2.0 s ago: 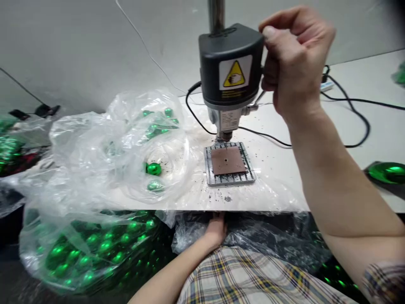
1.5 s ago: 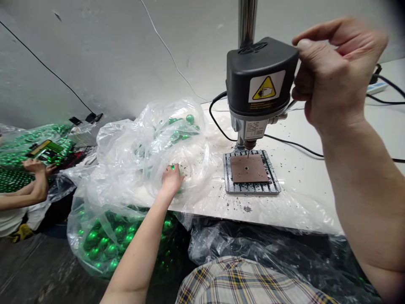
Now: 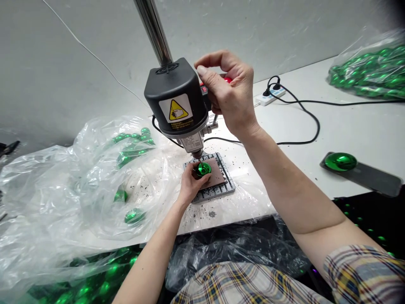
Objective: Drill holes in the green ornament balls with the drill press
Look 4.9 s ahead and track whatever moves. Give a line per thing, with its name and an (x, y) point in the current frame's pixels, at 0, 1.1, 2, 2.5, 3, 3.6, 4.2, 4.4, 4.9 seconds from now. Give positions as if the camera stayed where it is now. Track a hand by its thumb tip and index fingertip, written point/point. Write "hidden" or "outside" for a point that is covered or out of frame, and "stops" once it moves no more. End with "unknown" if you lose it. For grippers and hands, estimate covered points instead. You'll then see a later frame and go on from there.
shiny green ornament ball: (120, 195) (120, 195) (120, 195) (127, 193) (133, 192) (174, 180) (182, 173) (190, 170) (199, 169)
drill press feed lever with red knob: (217, 114) (219, 139) (217, 115) (214, 117) (214, 118) (214, 115) stops
left hand: (211, 174)/(202, 164) (211, 175)/(203, 165) (221, 250)/(222, 230) (143, 193)/(145, 190) (143, 191)/(140, 184) (172, 173)/(175, 173) (182, 171)/(178, 167) (192, 169)/(185, 165) (206, 171)/(196, 164)
right hand: (194, 68)/(194, 71) (223, 148)/(219, 142) (206, 66)/(201, 62) (203, 75)/(198, 68) (200, 77)/(193, 71) (196, 68)/(198, 69) (189, 56)/(198, 69) (188, 47)/(198, 69) (195, 61)/(197, 68)

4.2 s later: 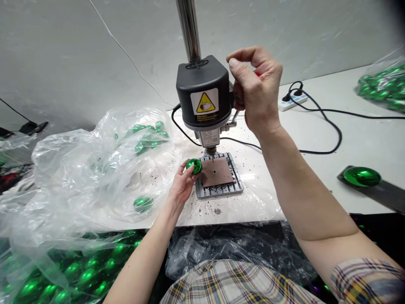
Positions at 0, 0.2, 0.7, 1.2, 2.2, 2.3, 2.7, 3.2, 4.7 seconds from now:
shiny green ornament ball: (194, 166) (202, 164) (212, 164) (216, 166) (215, 166) (216, 166) (216, 166) (220, 242) hidden
drill press feed lever with red knob: (237, 111) (238, 111) (238, 110) (238, 113) (239, 131) (239, 133) (241, 131) (237, 118) (236, 118)
clear plastic bag with a few green balls: (111, 165) (111, 165) (111, 165) (111, 165) (111, 165) (111, 165) (111, 165) (111, 165) (115, 173)
left hand: (194, 165)/(190, 161) (204, 164)/(196, 160) (217, 168)/(207, 160) (220, 173)/(211, 163) (221, 173)/(212, 163) (220, 173)/(212, 163) (220, 172)/(211, 163) (227, 254)/(231, 236) (143, 211)/(142, 212)
right hand: (225, 51)/(229, 65) (227, 42)/(229, 64) (228, 57)/(228, 64) (227, 61)/(227, 70) unknown

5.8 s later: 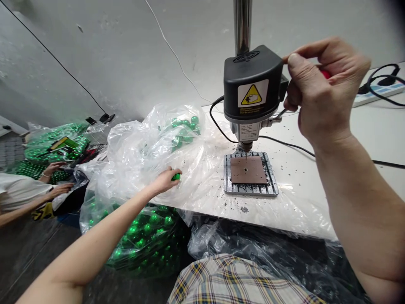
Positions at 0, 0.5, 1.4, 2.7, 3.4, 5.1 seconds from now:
shiny green ornament ball: (175, 176) (217, 161) (240, 160) (247, 163) (248, 162) hidden
drill press feed lever with red knob: (286, 109) (285, 107) (294, 102) (289, 115) (287, 123) (279, 105)
left hand: (180, 180)/(182, 175) (218, 157)/(218, 157) (242, 161)/(235, 155) (254, 170)/(246, 158) (254, 170)/(246, 158) (184, 136)/(184, 130)
right hand: (286, 57)/(283, 65) (291, 57)/(284, 66) (296, 42)/(289, 60) (296, 99)/(291, 97) (285, 144)/(288, 136) (285, 61)/(281, 60)

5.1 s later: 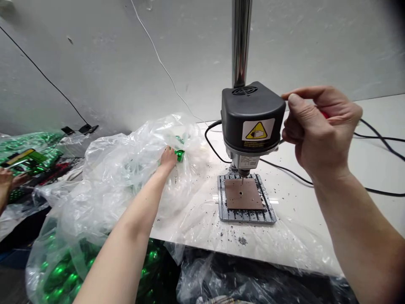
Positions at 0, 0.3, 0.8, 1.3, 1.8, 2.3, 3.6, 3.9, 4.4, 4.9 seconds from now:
shiny green ornament ball: (178, 155) (175, 154) (189, 165) (218, 182) (228, 183) (240, 186) (244, 186) (244, 187) (241, 186) (226, 203)
drill press feed lever with red knob: (284, 140) (284, 140) (285, 139) (290, 141) (291, 141) (292, 140) (298, 156) (294, 159) (288, 136) (286, 134)
left hand: (177, 154)/(177, 148) (178, 158)/(178, 157) (191, 157)/(193, 158) (213, 175)/(216, 176) (231, 184)/(222, 176) (245, 192)/(239, 178) (251, 194)/(241, 178) (250, 194)/(241, 178) (249, 193)/(239, 179) (235, 214)/(224, 196)
right hand: (289, 101)/(285, 100) (290, 101)/(285, 99) (291, 99)/(287, 100) (295, 92)/(289, 104) (297, 89)/(285, 99) (295, 85)/(284, 98) (304, 158)/(309, 152) (295, 173)/(300, 169) (286, 83)/(292, 78) (287, 88)/(285, 89)

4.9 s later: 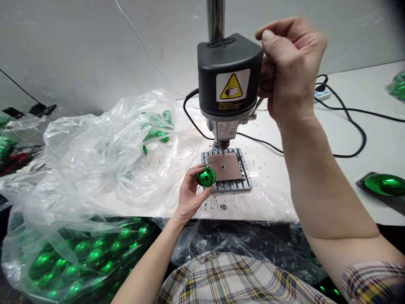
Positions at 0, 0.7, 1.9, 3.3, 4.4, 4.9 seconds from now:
shiny green ornament ball: hidden hidden hidden (210, 165) (224, 161) (224, 161)
drill press feed lever with red knob: (261, 99) (261, 100) (259, 100) (262, 98) (262, 98) (262, 109)
left hand: (214, 185)/(204, 170) (193, 175)/(207, 174) (193, 186)/(200, 183) (213, 163)/(204, 160) (230, 167)/(220, 155) unknown
right hand: (265, 41)/(262, 39) (264, 42)/(261, 42) (254, 40)/(256, 47) (259, 25)/(262, 44) (259, 25)/(258, 43) (268, 63)/(264, 61)

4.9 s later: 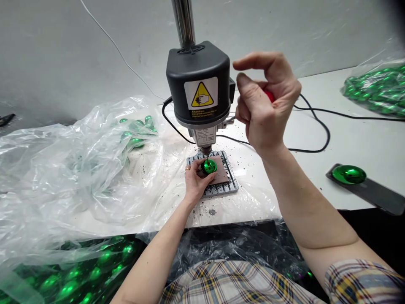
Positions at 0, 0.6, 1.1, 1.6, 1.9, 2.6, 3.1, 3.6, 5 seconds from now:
shiny green ornament ball: (209, 166) (210, 167) (210, 168) (223, 244) hidden hidden hidden hidden hidden
shiny green ornament ball: hidden hidden hidden hidden hidden (132, 140) (152, 147) (185, 172) (208, 167)
drill press feed lever with red knob: (236, 117) (236, 130) (236, 133) (236, 115) (230, 115) (228, 108) (227, 109) (233, 113) (238, 120)
right hand: (235, 73)/(232, 70) (208, 150)/(204, 136) (240, 149)/(235, 147) (237, 62)/(236, 62) (228, 68)/(230, 64) (230, 76)/(228, 60) (231, 75)/(230, 58) (235, 64)/(233, 66) (241, 90)/(234, 88)

